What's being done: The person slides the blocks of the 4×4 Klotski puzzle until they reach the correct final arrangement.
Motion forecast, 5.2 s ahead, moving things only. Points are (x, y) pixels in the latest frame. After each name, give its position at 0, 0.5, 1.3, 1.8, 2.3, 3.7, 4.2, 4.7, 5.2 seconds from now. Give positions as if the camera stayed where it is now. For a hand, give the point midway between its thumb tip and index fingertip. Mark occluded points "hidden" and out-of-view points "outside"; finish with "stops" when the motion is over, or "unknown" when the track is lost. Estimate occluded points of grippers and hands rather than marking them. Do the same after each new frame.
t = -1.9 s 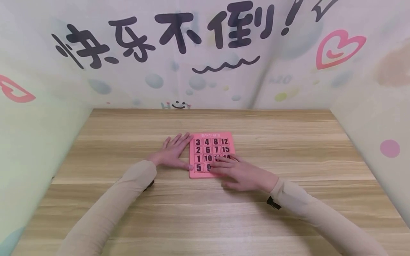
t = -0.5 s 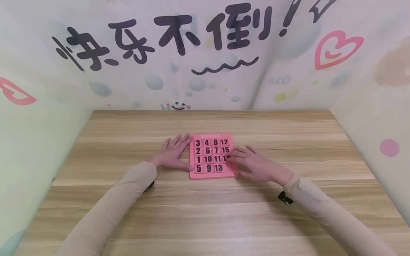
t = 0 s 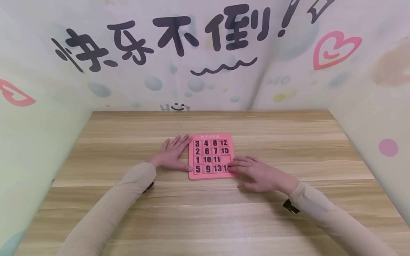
pink number 15 tile: (225, 151) (225, 150) (226, 159) (226, 159) (226, 159) (226, 159) (226, 159) (226, 159) hidden
pink number 8 tile: (215, 143) (215, 143) (215, 143) (215, 143) (215, 143) (223, 143) hidden hidden hidden
pink number 4 tile: (206, 143) (206, 143) (206, 143) (206, 143) (206, 143) (206, 143) (206, 143) (215, 143) hidden
right hand: (232, 175) (230, 161) (230, 168) (227, 150) (227, 158) (220, 149) (203, 148) (214, 149) (196, 150)

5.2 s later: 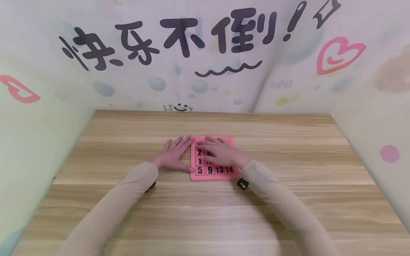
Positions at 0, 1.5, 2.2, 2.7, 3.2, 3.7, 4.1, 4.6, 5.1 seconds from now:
pink number 3 tile: (200, 144) hidden (208, 145) stops
pink number 1 tile: (199, 161) (199, 161) (200, 161) (200, 159) (199, 153) stops
pink number 5 tile: (200, 170) (200, 170) (200, 170) (200, 170) (200, 170) (200, 170) (200, 161) stops
pink number 9 tile: (210, 170) (210, 170) (210, 170) (210, 170) (210, 170) (210, 170) (210, 170) (210, 170) (201, 171)
right hand: (198, 151) (201, 152) (204, 171) (204, 167) (203, 166) (205, 180) (205, 172) (216, 177) (208, 180)

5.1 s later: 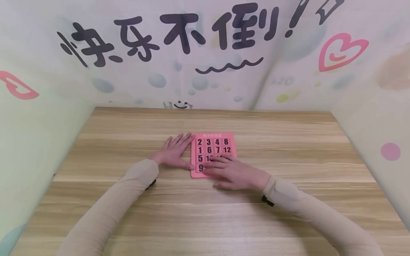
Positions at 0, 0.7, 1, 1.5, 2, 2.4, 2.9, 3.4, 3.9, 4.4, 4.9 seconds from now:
pink number 13 tile: hidden (220, 167) (212, 168) stops
pink number 14 tile: hidden hidden hidden (229, 167) (223, 167) stops
pink number 15 tile: hidden (228, 158) (228, 158) (228, 158) (228, 158) (228, 158) (228, 160) (230, 167) stops
pink number 12 tile: (227, 149) (227, 149) (227, 149) (227, 149) (227, 149) (227, 149) (227, 149) (227, 149) (228, 152) (229, 158) (229, 158)
right hand: (209, 177) (228, 175) (222, 177) (229, 175) (231, 176) (228, 172) (234, 169) (233, 168) (230, 158) (230, 160) (227, 148)

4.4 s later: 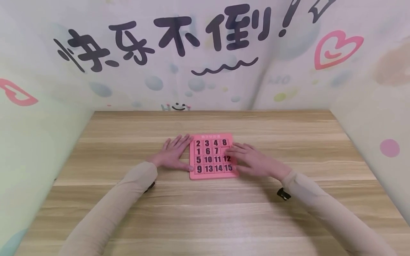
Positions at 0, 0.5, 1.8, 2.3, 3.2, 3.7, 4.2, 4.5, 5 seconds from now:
pink number 8 tile: (224, 142) (225, 143) (226, 150) stops
pink number 3 tile: (207, 143) (207, 143) (207, 143) (207, 143) (215, 143) hidden hidden hidden (215, 143)
pink number 2 tile: (198, 143) (198, 143) (198, 143) (198, 143) (198, 143) (199, 143) (207, 143) stops
right hand: (228, 160) (225, 149) (217, 150) (217, 150) (216, 149) (201, 151) (211, 150) (208, 154) (200, 159)

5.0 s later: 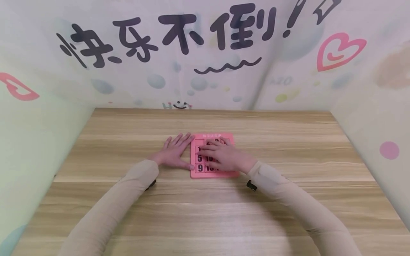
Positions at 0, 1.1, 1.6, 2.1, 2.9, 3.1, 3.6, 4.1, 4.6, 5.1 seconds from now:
pink number 13 tile: (209, 168) (209, 168) (209, 168) (209, 168) (209, 168) (209, 168) (200, 168) stops
pink number 14 tile: hidden hidden hidden hidden hidden hidden hidden (218, 168) (210, 168) (210, 168)
pink number 5 tile: (200, 159) (200, 155) (200, 150) stops
pink number 9 tile: (200, 168) (200, 168) (200, 168) (200, 167) (200, 159) stops
right hand: (200, 158) (202, 164) (203, 163) (204, 176) (214, 176) (217, 176) (209, 177) (225, 176) (215, 178) (235, 174)

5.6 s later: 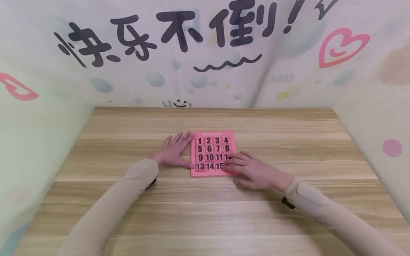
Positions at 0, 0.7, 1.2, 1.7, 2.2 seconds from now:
pink number 12 tile: (228, 157) (229, 157) (229, 166) (230, 165) (229, 157)
right hand: (228, 174) (234, 162) (235, 173) (235, 171) unknown

